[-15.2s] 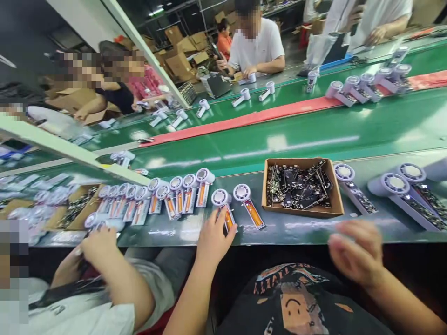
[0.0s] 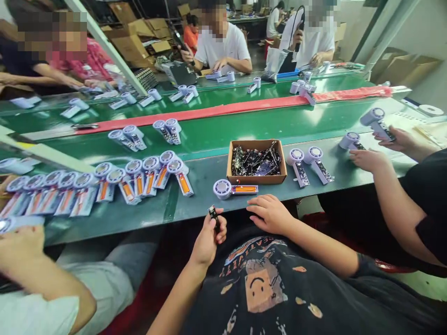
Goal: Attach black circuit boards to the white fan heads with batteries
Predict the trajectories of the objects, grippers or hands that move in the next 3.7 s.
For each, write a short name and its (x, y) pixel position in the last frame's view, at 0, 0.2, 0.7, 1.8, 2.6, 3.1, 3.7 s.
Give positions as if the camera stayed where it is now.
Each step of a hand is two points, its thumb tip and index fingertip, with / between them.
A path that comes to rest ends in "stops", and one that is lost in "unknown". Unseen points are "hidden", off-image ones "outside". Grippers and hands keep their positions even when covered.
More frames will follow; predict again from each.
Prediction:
white fan head with battery: (234, 190) (234, 190) (234, 190) (230, 187) (227, 186) stops
black circuit board: (214, 217) (220, 220) (217, 211) (218, 199) (214, 199) stops
left hand: (219, 217)/(222, 212) (223, 224)/(227, 219) (223, 211)/(224, 209) (222, 200)/(225, 195) (225, 197)/(223, 200) (224, 196)/(222, 198) (222, 193)/(222, 201)
right hand: (252, 219)/(246, 212) (245, 228)/(238, 220) (274, 211)/(268, 206) (233, 194)/(230, 193) (227, 195)/(219, 194) stops

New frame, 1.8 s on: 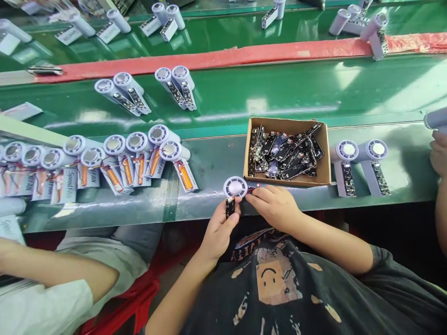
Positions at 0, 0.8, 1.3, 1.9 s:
black circuit board: (230, 207) (224, 206) (222, 202) (225, 201)
left hand: (236, 212)/(239, 200) (240, 208)/(235, 206) (238, 207)/(235, 203) (235, 201)/(234, 207)
right hand: (250, 201)/(245, 198) (242, 206)/(232, 204) (240, 203)/(237, 203) (239, 201)/(234, 200)

